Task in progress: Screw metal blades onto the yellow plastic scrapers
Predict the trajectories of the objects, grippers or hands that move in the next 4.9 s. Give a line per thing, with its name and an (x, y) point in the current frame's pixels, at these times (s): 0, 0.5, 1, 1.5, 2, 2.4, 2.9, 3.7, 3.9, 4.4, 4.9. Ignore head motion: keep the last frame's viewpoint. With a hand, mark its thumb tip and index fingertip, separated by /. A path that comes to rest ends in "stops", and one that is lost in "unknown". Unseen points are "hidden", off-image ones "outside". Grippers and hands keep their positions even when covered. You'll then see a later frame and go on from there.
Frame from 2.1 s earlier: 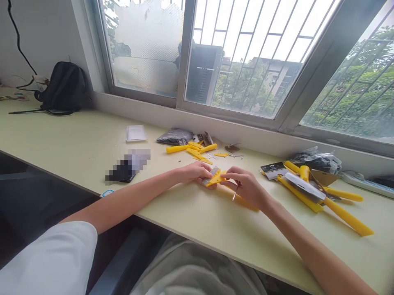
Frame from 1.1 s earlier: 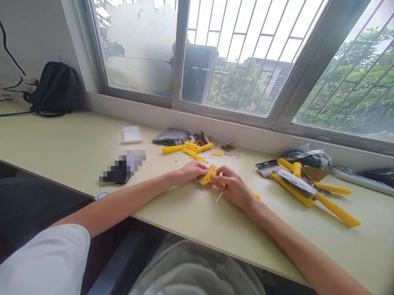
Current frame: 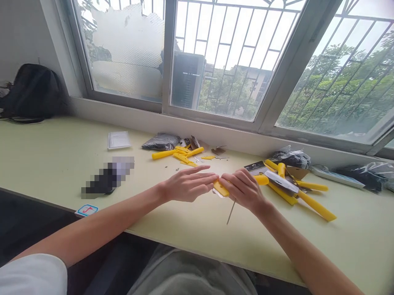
yellow plastic scraper with metal blade: (224, 188) (226, 188) (224, 186) (220, 195) (223, 198) (223, 197) (220, 197) (217, 194) (216, 193) (220, 194) (218, 187)
small thin screwdriver: (232, 210) (233, 213) (232, 207) (225, 189) (220, 174) (217, 173) (218, 165) (203, 161) (202, 161) (223, 168) (231, 179)
left hand: (210, 189)/(203, 197) (211, 190)/(202, 200) (209, 185)/(214, 185) (213, 185)/(211, 185) (212, 190)/(209, 187) (212, 189)/(210, 185) (207, 190)/(205, 187) (207, 191)/(207, 191) (208, 191)/(207, 189) (207, 190)/(208, 190) (210, 184)/(206, 179)
right hand: (222, 186)/(216, 184) (225, 191)/(217, 183) (216, 186)/(216, 185) (210, 183)/(211, 193) (208, 184)/(213, 198) (213, 176)/(219, 189) (217, 166)/(216, 169) (204, 161)/(202, 165) (205, 161)/(202, 165) (226, 170)/(223, 169) (236, 182)/(233, 178)

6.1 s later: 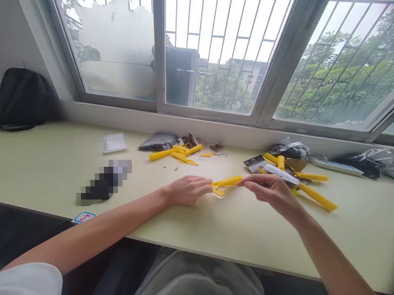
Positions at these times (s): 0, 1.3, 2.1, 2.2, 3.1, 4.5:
small thin screwdriver: (240, 186) (241, 186) (242, 187) (243, 187) (242, 187) (216, 164)
left hand: (204, 189)/(208, 193) (205, 190)/(208, 193) (205, 190)/(209, 193) (205, 190)/(209, 193) (204, 190)/(217, 190) (202, 191)/(217, 195)
right hand: (243, 182)/(238, 187) (240, 184)/(235, 187) (243, 185)/(239, 189) (243, 184)/(239, 189) (241, 186)/(237, 189) (217, 166)/(215, 165)

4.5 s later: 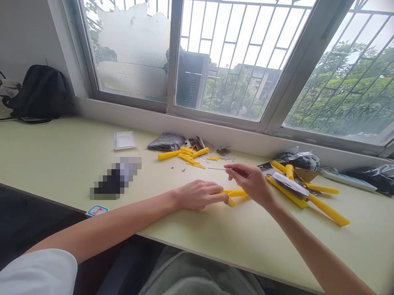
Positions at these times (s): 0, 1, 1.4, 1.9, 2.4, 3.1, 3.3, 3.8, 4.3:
yellow plastic scraper with metal blade: (234, 194) (233, 192) (235, 198) (231, 193) (229, 191) stops
small thin screwdriver: (225, 169) (214, 159) (201, 173) (209, 167) (237, 177) (282, 236) (288, 250) (266, 247) (259, 238)
tiny metal screw: hidden (187, 177) (188, 178) (193, 170) (253, 241) (253, 241) (253, 241) (242, 238) hidden
left hand: (210, 195)/(225, 200) (211, 194)/(224, 191) (209, 202)/(227, 200) (214, 198)/(224, 194) (220, 188)/(217, 185) (217, 186)/(215, 182) stops
right hand: (227, 171)/(224, 170) (216, 158)/(213, 159) (202, 170)/(202, 175) (211, 166)/(209, 168) (241, 175)/(239, 177) (262, 236)/(253, 225) (262, 244)/(253, 240) (246, 240)/(239, 240) (247, 244)/(250, 250)

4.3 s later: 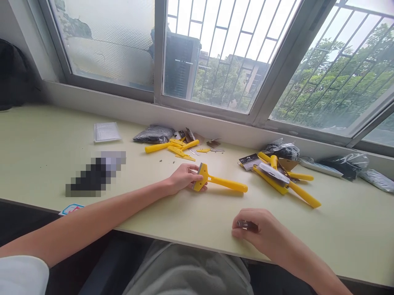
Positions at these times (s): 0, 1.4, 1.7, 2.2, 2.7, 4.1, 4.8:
small thin screwdriver: (245, 225) (227, 173) (230, 171) (235, 167) (224, 161) (217, 166) (219, 166)
left hand: (208, 178)/(205, 174) (214, 181)/(214, 179) (215, 181)/(214, 180) (211, 180)/(205, 179) stops
right hand: (234, 230)/(237, 236) (210, 175)/(215, 168) (209, 176)/(214, 177) (246, 146)/(236, 159) (229, 144)/(226, 156) (215, 156)/(217, 166) (218, 155)/(219, 166)

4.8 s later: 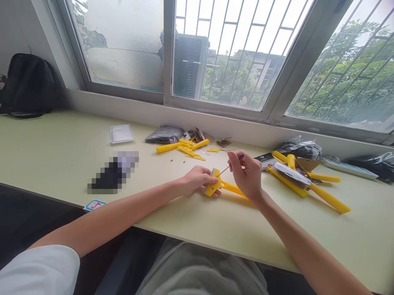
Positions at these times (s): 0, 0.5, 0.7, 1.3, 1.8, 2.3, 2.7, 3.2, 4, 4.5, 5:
small thin screwdriver: (230, 166) (227, 165) (225, 166) stops
right hand: (230, 154)/(231, 166) (227, 155)/(228, 164) (225, 154)/(220, 150) (221, 159)/(229, 162) (223, 158)/(229, 159) (227, 155)/(225, 153) (226, 156)/(226, 154) (228, 155)/(222, 157) (228, 157)/(219, 156) (229, 156)/(220, 155) (223, 157)/(229, 161)

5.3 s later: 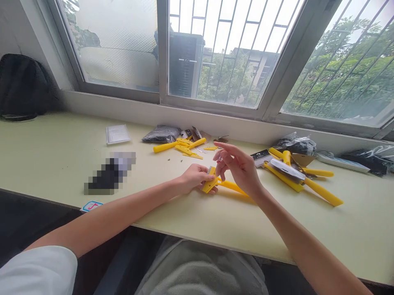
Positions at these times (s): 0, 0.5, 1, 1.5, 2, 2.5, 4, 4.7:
yellow plastic scraper with metal blade: (225, 184) (227, 186) (225, 185) (219, 177) (212, 165) (205, 178) (207, 176) (207, 174)
small thin screwdriver: (219, 162) (219, 162) (220, 161) (216, 162) (228, 142) (203, 148) (212, 167) (220, 164)
left hand: (222, 177)/(214, 179) (221, 178)/(216, 181) (223, 179)/(215, 182) (217, 178)/(212, 172) (202, 169)/(204, 170) (192, 179)/(203, 176) (196, 183)/(198, 174) (194, 181)/(195, 181)
right hand: (222, 155)/(215, 151) (223, 151)/(222, 157) (216, 153)/(226, 159) (220, 154)/(220, 156) (233, 132)/(233, 134) (208, 141)/(208, 144) (222, 162)/(221, 163) (232, 155)/(229, 158)

